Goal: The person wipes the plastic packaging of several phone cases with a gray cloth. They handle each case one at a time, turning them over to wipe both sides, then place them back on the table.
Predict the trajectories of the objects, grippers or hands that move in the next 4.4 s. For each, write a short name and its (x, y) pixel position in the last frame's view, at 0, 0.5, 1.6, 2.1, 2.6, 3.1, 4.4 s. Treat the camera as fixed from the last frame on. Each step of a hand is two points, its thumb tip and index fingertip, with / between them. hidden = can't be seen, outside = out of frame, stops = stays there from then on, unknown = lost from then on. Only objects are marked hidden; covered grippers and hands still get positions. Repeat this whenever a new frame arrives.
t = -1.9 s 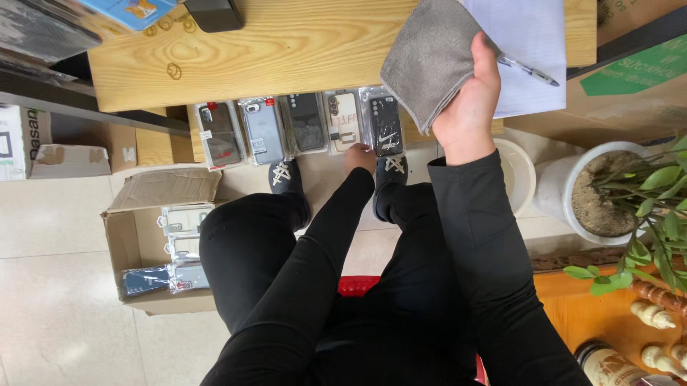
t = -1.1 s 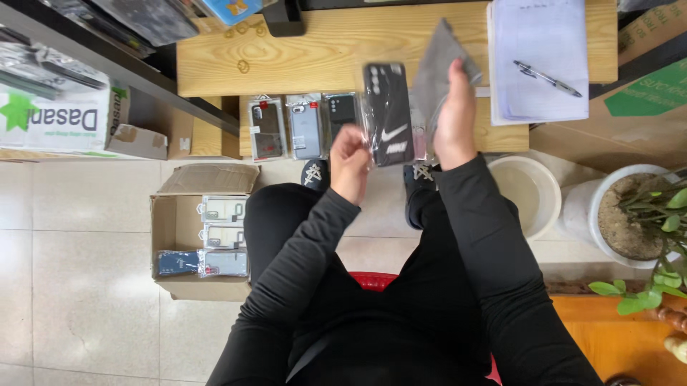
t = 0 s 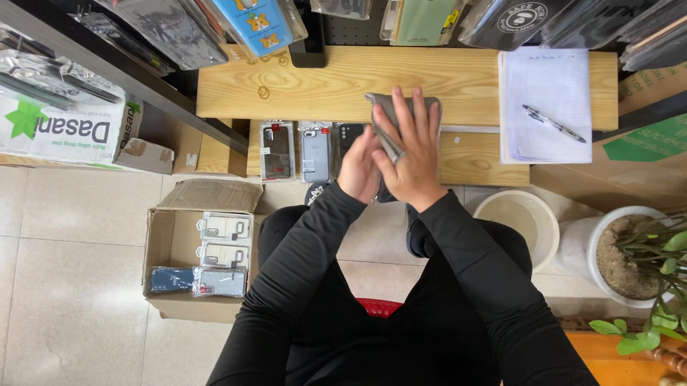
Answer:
gray cloth: (399, 120) (360, 160) (361, 142) (410, 144) (401, 156) (389, 159) (398, 140)
black Nike phone case in plastic sleeve: (386, 155) (340, 97) (338, 90) (356, 93) (360, 94) (349, 88) (358, 113)
left hand: (369, 126)/(400, 119) (314, 99)/(332, 83) (319, 107)/(329, 86) (357, 120)/(349, 94) (365, 122)/(366, 117) (354, 118)/(355, 115) (332, 114)/(348, 99)
right hand: (373, 154)/(375, 110) (362, 202)/(341, 173) (349, 196)/(340, 158) (446, 130)/(413, 112) (420, 132)/(406, 134) (393, 137)/(384, 143) (404, 161)/(396, 124)

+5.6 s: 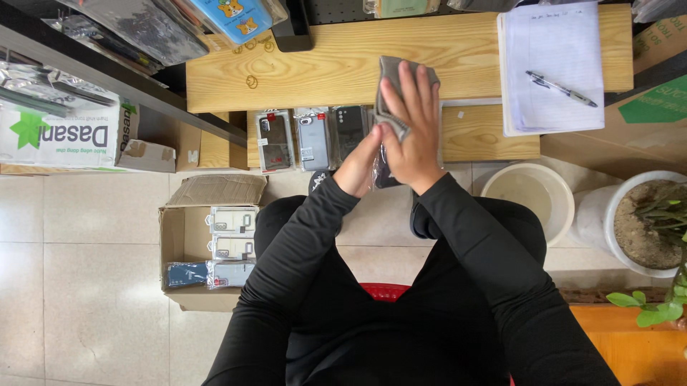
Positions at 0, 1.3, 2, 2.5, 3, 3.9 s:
gray cloth: (401, 94) (416, 113) (359, 131) (407, 121) (391, 137) (438, 101)
black Nike phone case in plastic sleeve: (388, 155) (365, 109) (346, 88) (338, 92) (336, 90) (374, 98)
left hand: (378, 129)/(398, 106) (344, 109)/(362, 92) (323, 102)/(339, 81) (322, 94)/(324, 75) (310, 91)/(311, 71) (379, 130)/(372, 131)
right hand: (383, 129)/(385, 83) (447, 112)/(428, 88) (345, 182)/(328, 149) (440, 107)/(417, 92) (405, 119)/(401, 134) (458, 102)/(433, 84)

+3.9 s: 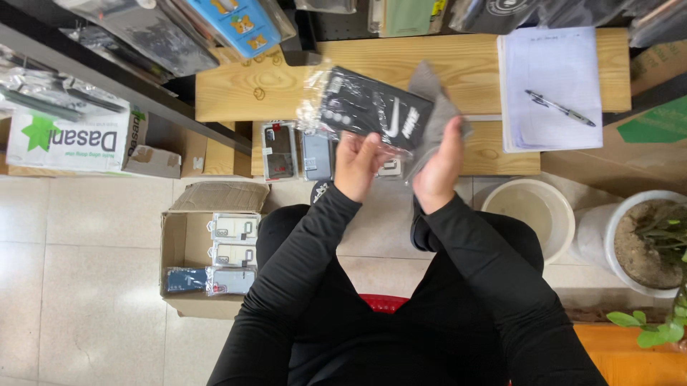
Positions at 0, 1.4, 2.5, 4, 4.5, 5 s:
gray cloth: (438, 113) (442, 96) (415, 116) (359, 150) (407, 118) (431, 108)
black Nike phone case in plastic sleeve: (376, 108) (374, 115) (378, 127) (345, 106) (398, 158) (379, 135)
left hand: (381, 139)/(373, 140) (352, 115)/(360, 111) (375, 134)/(382, 106) (354, 120)/(338, 90) (385, 146)/(404, 118) (369, 136)/(364, 102)
right hand: (458, 114)/(433, 96) (460, 109)/(453, 105) (444, 130)/(435, 113) (365, 176)/(353, 134) (428, 132)/(400, 92) (473, 129)/(459, 109)

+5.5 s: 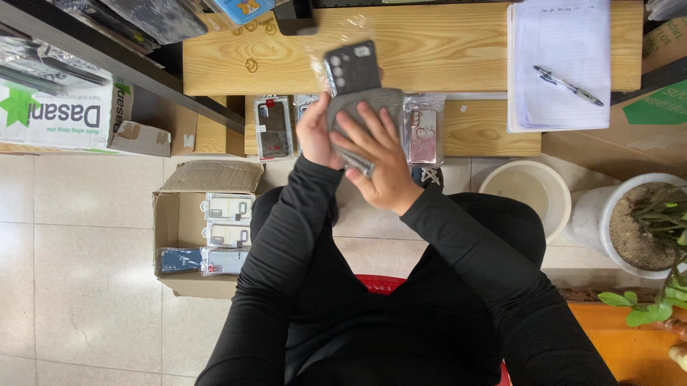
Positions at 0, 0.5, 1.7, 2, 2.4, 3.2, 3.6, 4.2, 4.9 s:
gray cloth: (365, 120) (373, 146) (391, 93) (381, 117) (418, 105) (385, 121) (401, 111) (375, 113) (398, 92)
black Nike phone case in plastic sleeve: (354, 81) (322, 71) (374, 130) (378, 129) (385, 127) (374, 165) (383, 151) (381, 171) (380, 147)
left hand: (327, 98)/(349, 98) (301, 79)/(316, 58) (386, 125)/(390, 105) (391, 128)/(395, 112) (389, 125)/(397, 93) (393, 137)/(396, 120) (386, 144)/(396, 124) (390, 119)/(387, 87) (364, 138)/(386, 95)
right hand: (349, 174)/(332, 136) (420, 118)/(380, 118) (388, 137)/(370, 108) (354, 170)/(342, 135) (431, 102)/(409, 86) (377, 160)/(356, 138) (419, 131)/(386, 117) (379, 166)/(353, 132) (415, 119)/(386, 93)

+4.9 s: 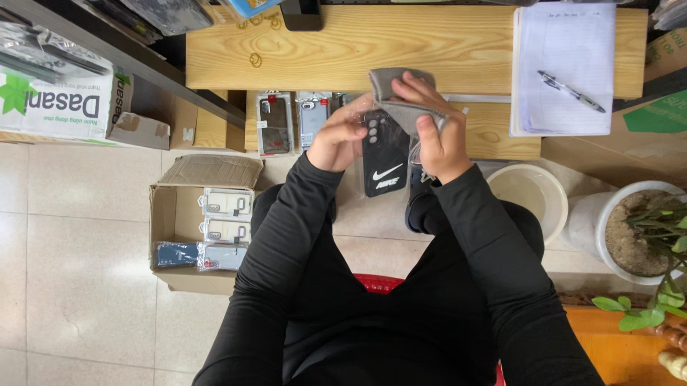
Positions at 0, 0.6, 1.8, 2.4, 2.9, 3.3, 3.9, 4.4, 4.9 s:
gray cloth: (406, 96) (387, 105) (406, 97) (374, 124) (362, 138) (411, 125) (365, 125) (433, 106) (388, 140)
black Nike phone case in plastic sleeve: (384, 150) (374, 151) (385, 149) (354, 117) (327, 89) (341, 101) (322, 79) (370, 84) (341, 69)
left hand: (369, 141)/(392, 99) (340, 101)/(387, 86) (372, 123)/(396, 92) (307, 92)/(373, 80) (285, 72)/(292, 44) (304, 74)/(318, 55) (284, 66)/(304, 46) (369, 108)/(361, 92) (343, 91)/(330, 74)
right hand: (422, 123)/(393, 96) (384, 153)/(373, 108) (406, 136)/(394, 97) (357, 183)/(344, 144) (352, 184)/(344, 173) (454, 109)/(439, 133) (355, 175)/(340, 149) (461, 93)/(435, 82) (422, 118)/(404, 121)

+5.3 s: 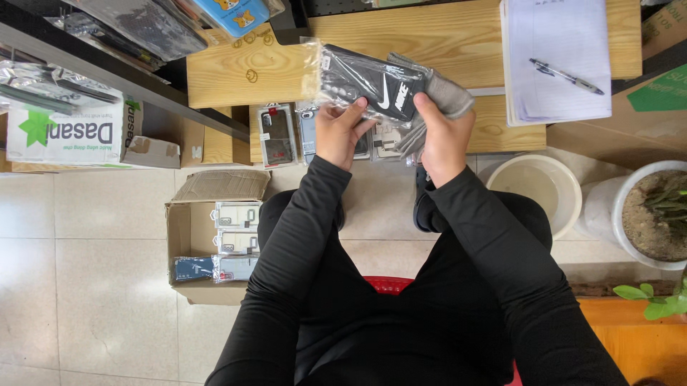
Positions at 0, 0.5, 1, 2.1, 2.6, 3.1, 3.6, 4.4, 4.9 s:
gray cloth: (440, 99) (367, 125) (419, 88) (422, 93) (424, 98) (385, 104) (427, 97) (407, 93) (419, 96)
black Nike phone case in plastic sleeve: (370, 84) (353, 82) (398, 138) (407, 149) (336, 93) (357, 111) (344, 98) (394, 151) (334, 104)
left hand: (362, 105)/(352, 110) (318, 97)/(374, 81) (401, 147)/(413, 123) (415, 169)/(422, 124) (328, 101)/(355, 66) (350, 120)/(365, 98) (333, 96)/(357, 73) (392, 129)/(408, 114) (327, 104)/(342, 69)
right hand: (410, 100)/(424, 88) (337, 180)/(327, 146) (425, 98)/(423, 61) (436, 101)/(426, 60) (435, 136)/(421, 87) (385, 135)/(377, 90) (456, 95)/(440, 67) (393, 111)/(383, 77) (423, 116)/(403, 69)

